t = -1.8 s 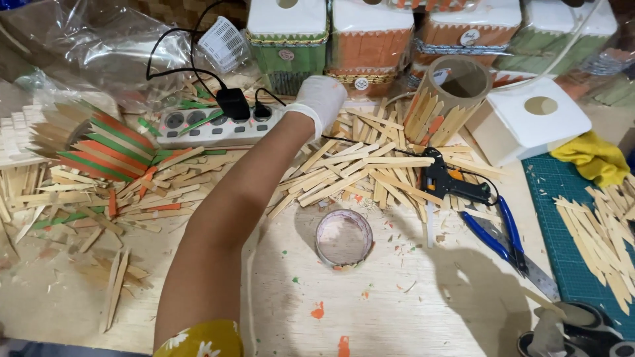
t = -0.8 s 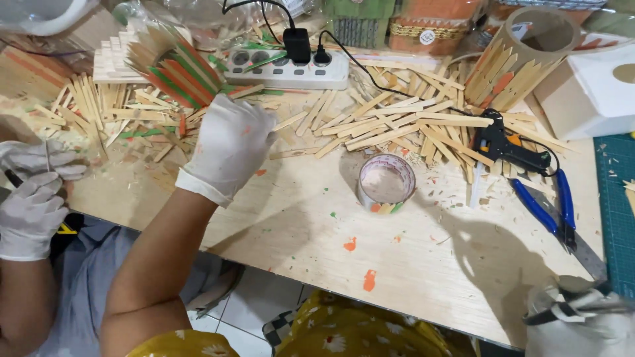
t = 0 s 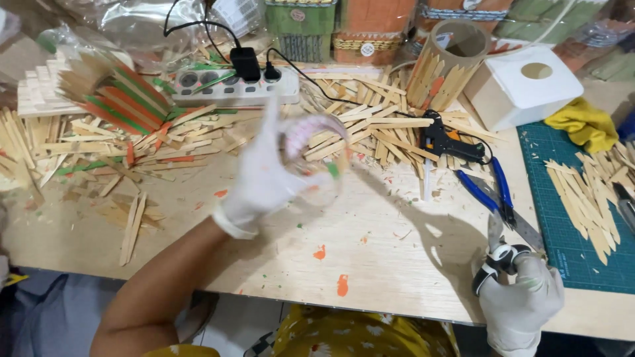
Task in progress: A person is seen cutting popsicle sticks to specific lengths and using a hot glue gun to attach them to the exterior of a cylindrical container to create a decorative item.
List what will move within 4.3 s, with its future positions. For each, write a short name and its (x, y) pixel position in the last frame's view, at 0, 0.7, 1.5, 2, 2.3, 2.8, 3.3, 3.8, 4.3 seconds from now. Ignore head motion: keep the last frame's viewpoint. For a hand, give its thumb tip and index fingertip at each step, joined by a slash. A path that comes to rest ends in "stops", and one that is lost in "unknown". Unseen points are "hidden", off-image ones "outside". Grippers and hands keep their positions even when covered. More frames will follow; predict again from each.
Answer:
small cardboard ring decorated with sticks: (316, 157) (360, 199) stops
black and white scissors: (498, 256) (543, 263) (589, 239) (606, 250) (537, 241) (468, 185) (438, 243) (523, 223) (519, 234)
short pointed popsicle stick: hidden hidden hidden (569, 241) (512, 241) (488, 238) (465, 236) (443, 233) (443, 233)
left hand: (336, 181)/(285, 70) (373, 232)/(363, 162) (480, 129)/(517, 109) (490, 156)/(485, 138) (389, 172)/(376, 187) (336, 93)/(317, 116) (333, 102)/(335, 105) (327, 109)/(332, 101) (358, 217)/(363, 212)
right hand: (490, 244)/(509, 272) (529, 253)/(535, 255) (584, 248)/(588, 247) (580, 247)/(589, 248) (522, 246)/(531, 243) (454, 203)/(457, 197) (455, 235)/(463, 240) (522, 258)/(536, 258) (545, 261)/(562, 234)

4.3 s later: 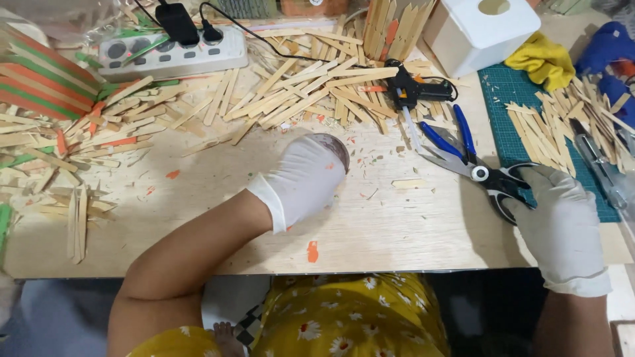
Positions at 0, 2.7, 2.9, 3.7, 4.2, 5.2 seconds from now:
black and white scissors: (483, 176) (523, 177) stops
black hot glue gun: (413, 88) hidden hidden (516, 40) (439, 102) (416, 124)
short pointed popsicle stick: (409, 183) (426, 181) (428, 186) (352, 76) (361, 94) (368, 105)
left hand: (321, 178)/(326, 173) (399, 197)/(401, 199) (400, 205)/(403, 197) (349, 95)/(345, 98) (350, 110)/(347, 107) (355, 121)/(355, 119)

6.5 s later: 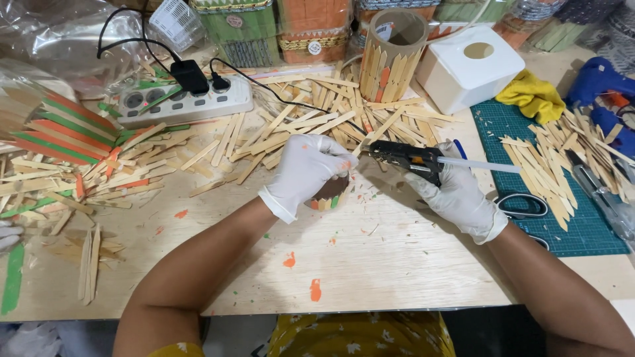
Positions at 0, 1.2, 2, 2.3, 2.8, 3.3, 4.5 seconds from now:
small cardboard ring decorated with sticks: (329, 190) (329, 190) (329, 190) (329, 190) (327, 177) (340, 172) (362, 178)
black hot glue gun: (409, 159) (417, 123) stops
short pointed popsicle stick: (361, 145) (375, 155) (387, 190) (399, 185) (405, 162) (395, 163) (379, 177)
left hand: (350, 165)/(352, 160) (364, 173)/(359, 172) (374, 205)/(367, 202) (382, 199)/(376, 202) (344, 221)/(330, 193) (348, 186)/(342, 169) (372, 208)/(369, 178)
right hand: (406, 174)/(407, 159) (415, 152)/(426, 123) (404, 185)/(404, 184) (417, 174)/(417, 180) (416, 163)/(423, 162) (404, 168)/(409, 166) (389, 180)/(393, 176)

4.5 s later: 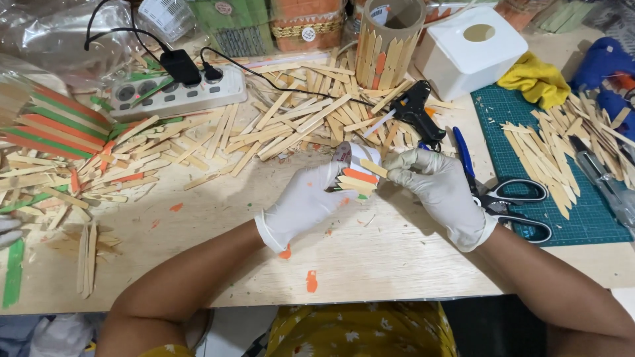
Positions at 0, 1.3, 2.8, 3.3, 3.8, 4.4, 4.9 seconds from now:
small cardboard ring decorated with sticks: (356, 170) (357, 174) (353, 181) (357, 185) (352, 181) (349, 181) (316, 155)
short pointed popsicle stick: (373, 168) (366, 177) (362, 183) (367, 192) (358, 180) (356, 185) (324, 161)
left hand: (366, 199)/(363, 169) (370, 203)/(369, 183) (366, 202)/(362, 189) (363, 209)/(361, 199) (355, 195)/(352, 188) (360, 194)/(353, 191) (328, 175)/(315, 183)
right hand: (383, 171)/(387, 166) (374, 182)/(380, 177) (369, 191)/(377, 184) (369, 208)/(381, 199) (366, 197)/(372, 186) (364, 201)/(369, 191) (399, 164)/(404, 160)

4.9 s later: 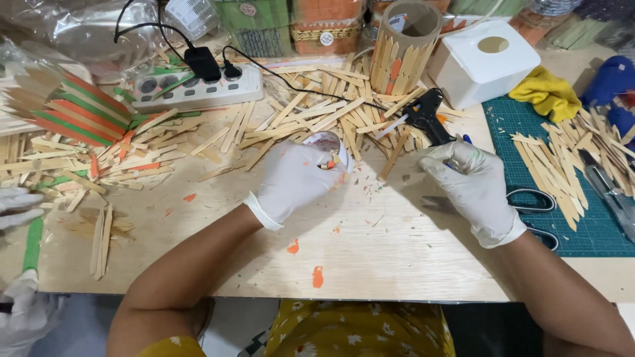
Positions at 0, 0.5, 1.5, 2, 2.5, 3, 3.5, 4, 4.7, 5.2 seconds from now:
small cardboard ring decorated with sticks: (328, 154) (323, 165) (309, 162) stops
black and white scissors: (516, 211) (516, 211) (516, 211) (488, 217) (496, 213) (418, 141) (464, 133) (432, 151) stops
long plain popsicle stick: hidden hidden hidden hidden hidden hidden (350, 89) (400, 138) (402, 148) (404, 153)
left hand: (340, 174)/(326, 180) (337, 202)/(330, 174) (336, 135)/(342, 134) (326, 66)/(345, 58) (232, 51)/(250, 41) (318, 111)/(318, 105) (347, 101)/(346, 91) (417, 136)/(414, 111) (421, 143)/(416, 119) (424, 148)/(418, 124)
right hand: (411, 165)/(415, 162) (407, 172)/(414, 174) (510, 126)/(509, 128) (510, 235)/(509, 201) (542, 221)/(539, 187) (402, 155)/(429, 138) (435, 144)/(449, 138) (408, 183)/(412, 187) stops

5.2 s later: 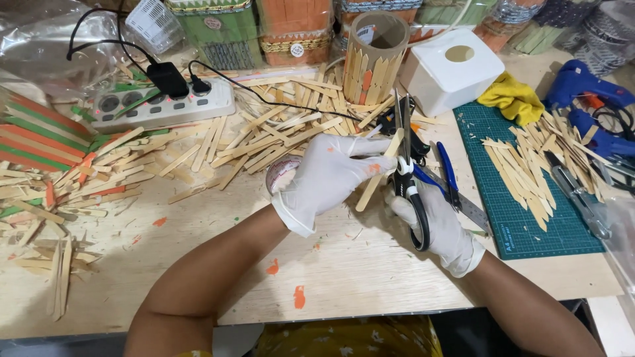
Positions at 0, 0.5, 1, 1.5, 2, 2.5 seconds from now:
black and white scissors: (406, 171) (402, 171) (396, 175) (401, 179) (391, 163) (396, 171)
long plain popsicle stick: (380, 170) (379, 172) (376, 176) (377, 178) (359, 138) (375, 134)
left hand: (400, 164)/(393, 139) (398, 167)/(390, 142) (393, 172)/(384, 145) (390, 176)/(379, 145) (369, 146)/(375, 138) (376, 144)/(378, 132)
right hand: (386, 197)/(386, 202) (379, 197)/(387, 205) (376, 195)/(386, 200) (369, 192)/(385, 194) (374, 187)/(386, 195) (371, 199)/(382, 205)

